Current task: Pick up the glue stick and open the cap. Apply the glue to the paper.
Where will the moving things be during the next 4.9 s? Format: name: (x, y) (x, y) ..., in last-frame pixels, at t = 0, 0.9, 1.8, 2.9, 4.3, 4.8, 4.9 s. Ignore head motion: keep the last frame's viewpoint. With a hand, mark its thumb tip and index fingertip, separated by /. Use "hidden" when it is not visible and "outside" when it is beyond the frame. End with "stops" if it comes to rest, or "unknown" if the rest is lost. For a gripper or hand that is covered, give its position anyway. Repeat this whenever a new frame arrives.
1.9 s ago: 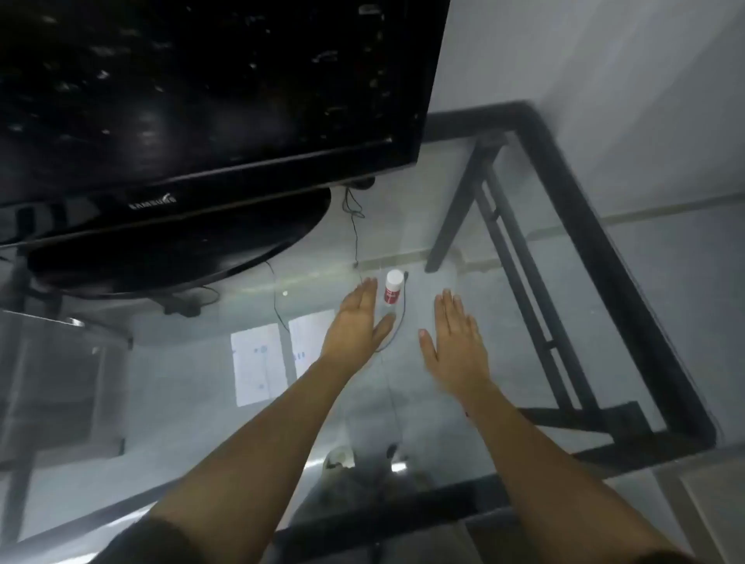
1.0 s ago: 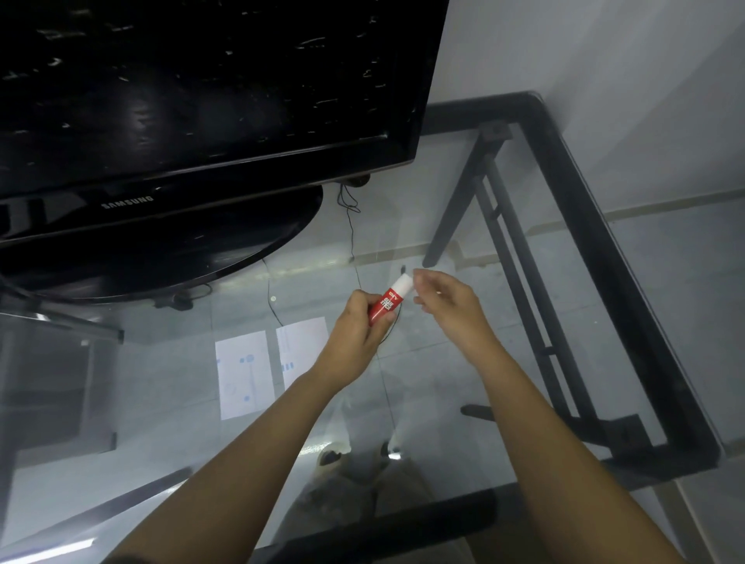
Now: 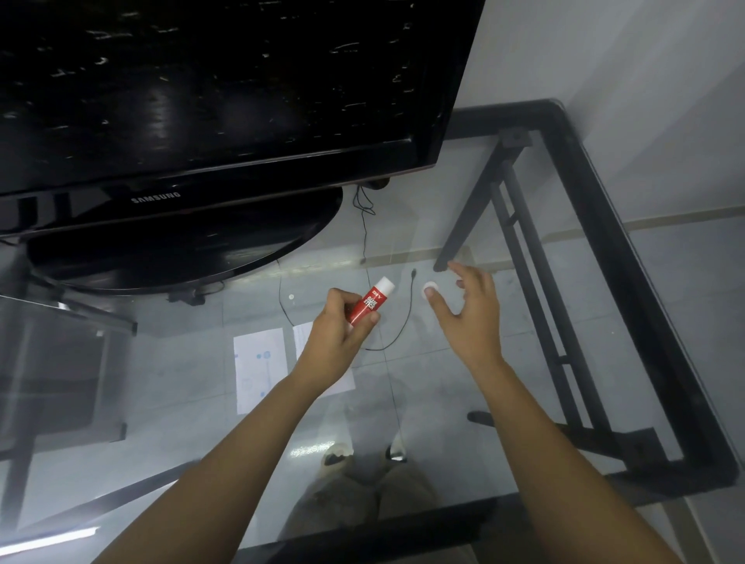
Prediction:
red and white glue stick: (370, 302) (390, 309) (379, 300) (340, 292) (314, 402) (314, 385) (311, 382)
white paper sheet with small blue marks: (307, 347) (307, 347) (307, 347) (307, 347) (348, 386) (350, 397) (350, 397)
left hand: (376, 313)/(360, 304) (373, 322)/(368, 324) (349, 304)/(357, 306) (328, 316)/(325, 293) (338, 412)/(326, 389) (329, 394)/(320, 380) (331, 394)/(324, 378)
right hand: (425, 289)/(439, 267) (408, 293)/(399, 296) (399, 287)/(393, 286) (362, 308)/(379, 272) (367, 409)/(360, 351) (368, 410)/(364, 345) (366, 409)/(364, 345)

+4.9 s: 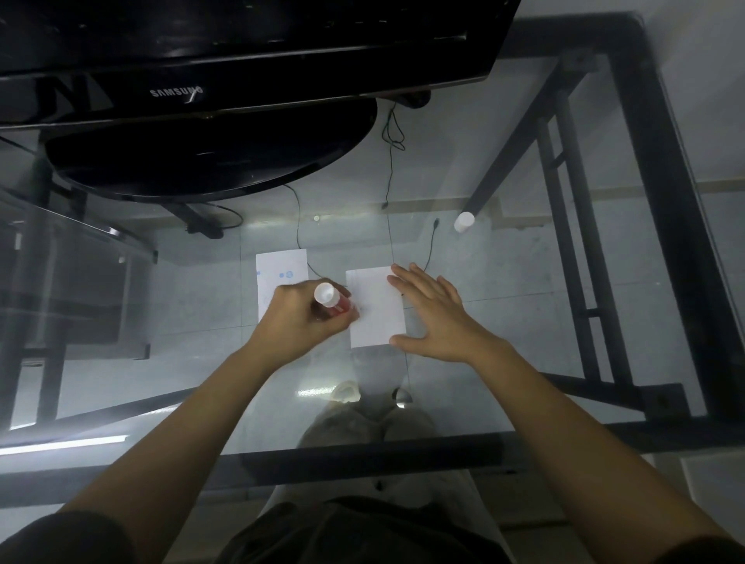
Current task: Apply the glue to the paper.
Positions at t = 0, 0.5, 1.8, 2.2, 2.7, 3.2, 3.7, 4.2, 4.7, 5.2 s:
red and white glue stick: (335, 301) (355, 314) (366, 282) (371, 323) (366, 271) (367, 256) (384, 288) (387, 305) (381, 247) (369, 240)
left hand: (355, 314)/(348, 299) (372, 334)/(367, 316) (380, 299)/(375, 284) (384, 344)/(381, 325) (384, 295)/(377, 281) (382, 271)/(375, 262) (397, 305)/(391, 287) (401, 328)/(399, 310) (396, 274)/(390, 259) (384, 257)/(374, 245)
right hand: (388, 336)/(390, 274) (388, 336)/(390, 274) (389, 337)/(389, 273) (388, 337)/(391, 272) (387, 338)/(395, 267) (390, 338)/(420, 258) stops

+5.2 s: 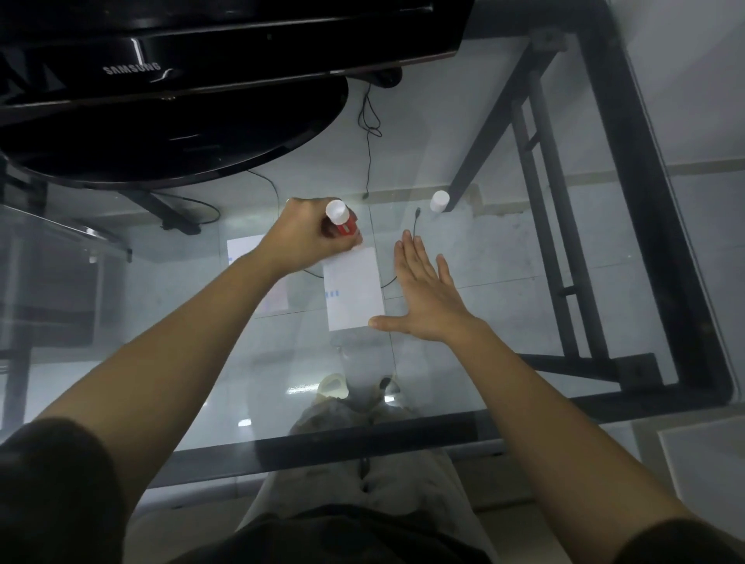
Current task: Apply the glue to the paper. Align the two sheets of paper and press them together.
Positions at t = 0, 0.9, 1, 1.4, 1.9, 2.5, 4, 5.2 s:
red and white glue stick: (342, 220) (307, 267) (306, 276) (320, 261) (392, 204) (408, 200) stops
white paper sheet with small blue marks: (353, 288) (353, 288) (353, 288) (353, 288) (353, 288) (353, 288) (413, 287) (345, 274)
white paper sheet with blue printed circles: (251, 265) (251, 265) (251, 265) (251, 265) (251, 265) (251, 265) (347, 294) (337, 317)
left hand: (358, 237)/(349, 225) (323, 271)/(321, 260) (309, 273)/(312, 266) (320, 273)/(312, 268) (404, 219)/(393, 196) (380, 225)/(371, 189) (349, 316)/(343, 287) (319, 251)/(323, 263)
right hand: (367, 320)/(398, 240) (367, 321)/(375, 247) (368, 321)/(368, 256) (372, 317)/(375, 257) (416, 279)/(436, 238) (413, 278)/(437, 237) (406, 299)/(437, 248) (349, 315)/(360, 251)

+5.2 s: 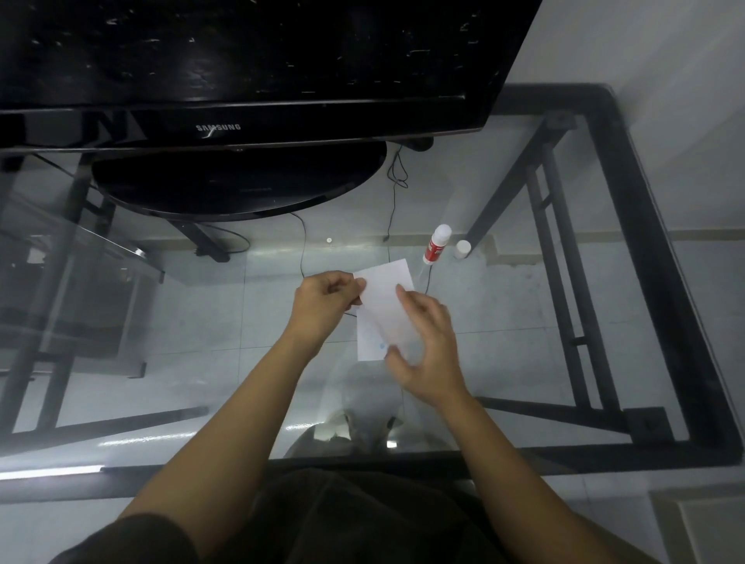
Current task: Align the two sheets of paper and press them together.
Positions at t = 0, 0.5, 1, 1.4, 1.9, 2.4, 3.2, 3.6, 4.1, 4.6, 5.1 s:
white paper sheet with small blue marks: (388, 302) (387, 318) stops
left hand: (362, 280)/(364, 291) (361, 288)/(364, 298) (364, 297)/(359, 293) (362, 296)/(356, 295) (364, 298)/(356, 289) (371, 320)/(365, 290) (374, 319)/(374, 284) (375, 331)/(366, 292) stops
right hand: (384, 340)/(400, 283) (410, 296)/(411, 289) (409, 295)/(409, 297) (408, 294)/(410, 298) (405, 295)/(417, 287) (398, 322)/(401, 286) (399, 323)/(402, 286) (398, 325)/(404, 283) (404, 368)/(405, 325) (405, 348)/(410, 306) (405, 332)/(411, 288)

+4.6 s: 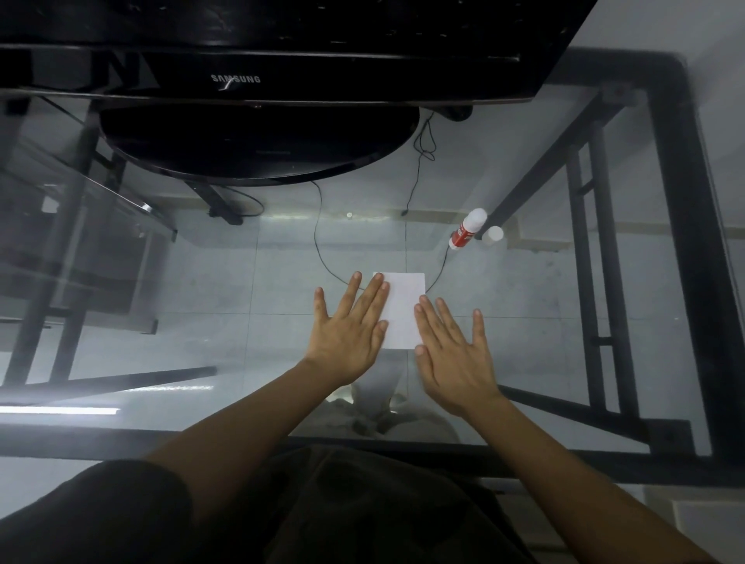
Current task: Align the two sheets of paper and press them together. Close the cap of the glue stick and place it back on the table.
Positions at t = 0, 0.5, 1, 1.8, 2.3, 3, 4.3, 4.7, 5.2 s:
red and white glue stick: (466, 231) (466, 231) (466, 231) (466, 231) (466, 231) (466, 231) (431, 221) (439, 216) (442, 183)
white paper sheet with small blue marks: (399, 310) (399, 310) (399, 310) (398, 305) (388, 283) (388, 283) hidden hidden hidden
left hand: (385, 320)/(379, 279) (383, 320)/(379, 279) (383, 311)/(399, 275) (383, 325)/(381, 280) (376, 300)/(367, 255) (375, 287)/(364, 246) (428, 226)/(416, 231) (431, 245)/(410, 222) (411, 195)/(411, 202)
right hand: (416, 341)/(424, 298) (416, 324)/(426, 279) (415, 333)/(425, 279) (409, 324)/(417, 273) (402, 303)/(410, 255) (405, 300)/(414, 260) (454, 212)/(439, 219) (457, 187)/(449, 201) (473, 160)/(450, 180)

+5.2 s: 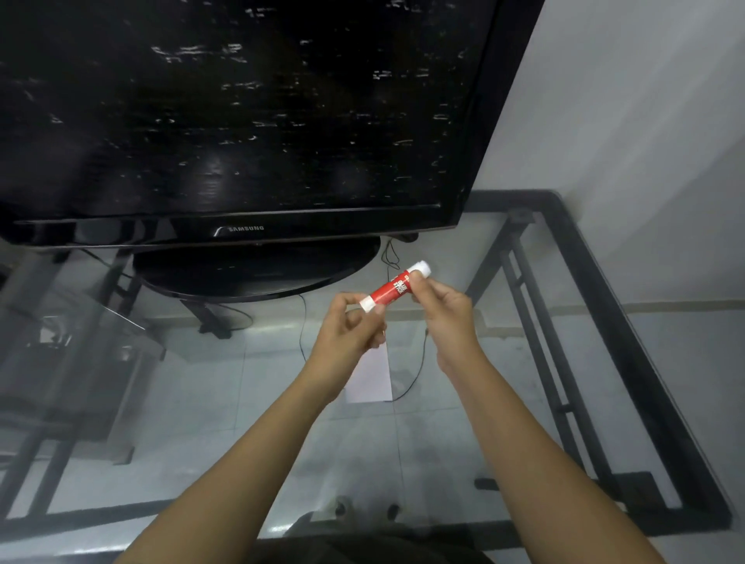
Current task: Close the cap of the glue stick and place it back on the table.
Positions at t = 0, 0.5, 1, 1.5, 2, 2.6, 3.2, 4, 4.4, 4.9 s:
red and white glue stick: (393, 288) (387, 276) (383, 280) (388, 279) (369, 266) (368, 263) (381, 270) (378, 272) (385, 283) (415, 321)
white glue stick cap: hidden hidden hidden hidden hidden (420, 246) (413, 246) (405, 251) (410, 260) (422, 307)
left hand: (374, 297)/(375, 302) (357, 281)/(372, 305) (355, 282)/(373, 319) (386, 305)/(371, 290) (363, 291)/(352, 281) (361, 287)/(350, 277) (373, 292)/(363, 273) (371, 292)/(360, 276) (376, 298)/(369, 279) (330, 346)/(317, 322)
right hand: (410, 273)/(399, 286) (401, 257)/(393, 266) (399, 258)/(394, 263) (405, 261)/(401, 265) (439, 314)/(444, 292) (420, 251)/(440, 225) (416, 253)/(417, 230) (406, 256)/(409, 234) (390, 273)/(389, 271) (412, 323)/(414, 319)

